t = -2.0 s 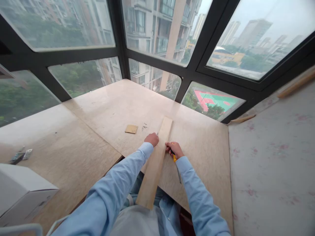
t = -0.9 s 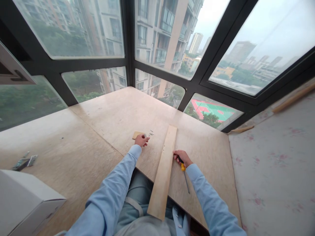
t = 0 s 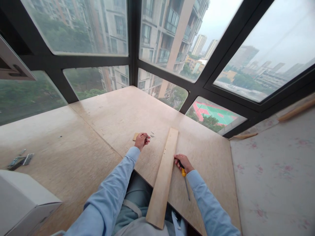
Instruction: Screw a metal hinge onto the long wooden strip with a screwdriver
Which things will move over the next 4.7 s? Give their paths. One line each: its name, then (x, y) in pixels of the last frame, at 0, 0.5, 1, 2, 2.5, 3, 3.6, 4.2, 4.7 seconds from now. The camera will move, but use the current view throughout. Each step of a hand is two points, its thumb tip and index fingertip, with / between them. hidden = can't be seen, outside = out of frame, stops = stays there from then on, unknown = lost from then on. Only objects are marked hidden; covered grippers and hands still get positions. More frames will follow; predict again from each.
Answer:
long wooden strip: (165, 169) (165, 169) (165, 169) (167, 164) (165, 163) (165, 161) (162, 163) (127, 126) (117, 134)
yellow and black screwdriver: (185, 175) (185, 176) (184, 175) (154, 135) (149, 137) (146, 134) stops
left hand: (147, 132)/(146, 135) (147, 138)/(149, 137) (148, 136)/(148, 137) (169, 177)/(165, 161) (173, 187)/(165, 164) (166, 184)/(164, 160) (169, 164)/(162, 147) (134, 132)/(127, 119) (124, 136)/(119, 124)
right hand: (175, 155)/(175, 158) (174, 155)/(176, 159) (174, 155)/(176, 159) (158, 121)/(157, 122) (150, 125)/(152, 124) (157, 132)/(160, 129) (194, 167)/(195, 164) (190, 168)/(191, 165) (189, 168)/(190, 166)

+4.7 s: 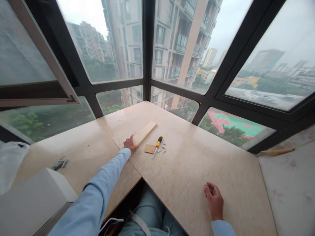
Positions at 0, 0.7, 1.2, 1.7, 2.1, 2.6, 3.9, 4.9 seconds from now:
long wooden strip: (131, 144) (133, 145) (141, 142) (141, 142) (141, 142) (141, 142) (141, 142) (130, 146)
left hand: (137, 146)/(133, 135) (148, 142)/(146, 137) (188, 182)/(190, 183) (188, 181)/(188, 185) (187, 183)/(188, 185) (187, 181)/(187, 184) (186, 184)/(188, 185) (140, 146)/(134, 138)
right hand: (205, 186)/(206, 184) (203, 184)/(203, 183) (216, 220)/(212, 217) (220, 219)/(216, 216) (220, 218)/(216, 216) (219, 219)/(215, 216) (218, 220)/(214, 216) (217, 221)/(216, 218)

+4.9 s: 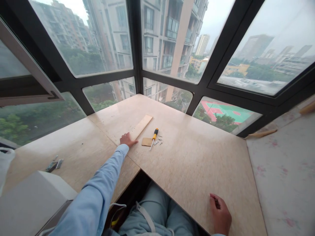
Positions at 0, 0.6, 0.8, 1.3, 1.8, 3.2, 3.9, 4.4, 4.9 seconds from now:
long wooden strip: (127, 141) (135, 135) (147, 132) (219, 162) (245, 190) (238, 198) stops
small metal hinge: (156, 142) (156, 142) (156, 142) (156, 142) (156, 142) (156, 142) (156, 142) (156, 142) (169, 149)
left hand: (137, 140)/(130, 133) (140, 137)/(132, 127) (153, 134)/(144, 124) (214, 169)/(199, 153) (214, 196)/(208, 176) (200, 180)/(201, 177) (177, 151)/(177, 153) (155, 144)/(154, 143) unknown
right hand: (212, 198)/(211, 196) (212, 198)/(211, 195) (212, 197)/(210, 195) (229, 179)/(222, 171) (238, 176)/(234, 176) (229, 184)/(235, 186) (226, 187)/(236, 193) stops

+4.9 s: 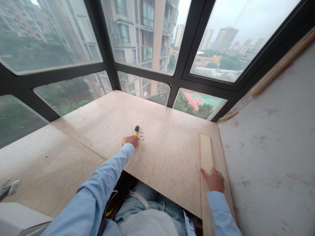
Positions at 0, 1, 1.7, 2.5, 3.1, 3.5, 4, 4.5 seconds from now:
small metal hinge: (150, 144) (186, 157) (184, 166) (184, 167) (179, 167) (180, 165) (179, 170) (179, 170)
right hand: (202, 168)/(210, 171) (186, 160)/(185, 156) (185, 169)/(184, 165) (185, 169)/(181, 168) (181, 165)/(178, 163) (182, 164)/(178, 160) (180, 168)/(176, 161) (180, 170)/(177, 162)

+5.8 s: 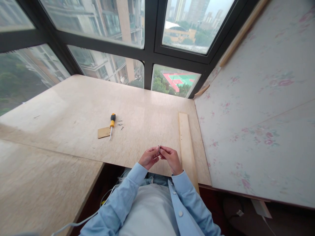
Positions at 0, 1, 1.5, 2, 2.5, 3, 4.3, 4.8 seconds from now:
small metal hinge: (159, 151) (172, 143) (180, 136) stops
left hand: (160, 148)/(159, 149) (173, 143)/(170, 143) (182, 136)/(178, 136) (183, 136)/(179, 136) (182, 137)/(178, 136) stops
right hand: (160, 149)/(158, 147) (173, 143)/(172, 142) (184, 139)/(184, 135) (182, 141)/(181, 135) stops

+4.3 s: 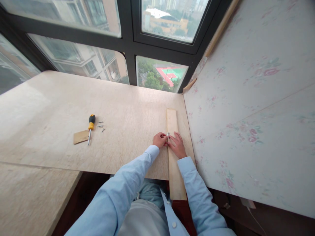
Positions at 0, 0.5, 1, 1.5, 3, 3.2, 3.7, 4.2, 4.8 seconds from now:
yellow and black screwdriver: (91, 128) (91, 128) (91, 128) (91, 128) (93, 129) (90, 125) (123, 128) (181, 138) (183, 145)
left hand: (168, 136)/(166, 136) (168, 137)/(167, 137) (167, 137)/(167, 137) (151, 146)/(151, 146) unknown
right hand: (168, 142)/(168, 136) (168, 142)/(168, 136) (168, 142)/(170, 134) (170, 142)/(174, 133) (88, 126)/(93, 126) (88, 121)/(91, 125) (120, 124)/(125, 128) (180, 135)/(182, 140) (182, 142)/(183, 145)

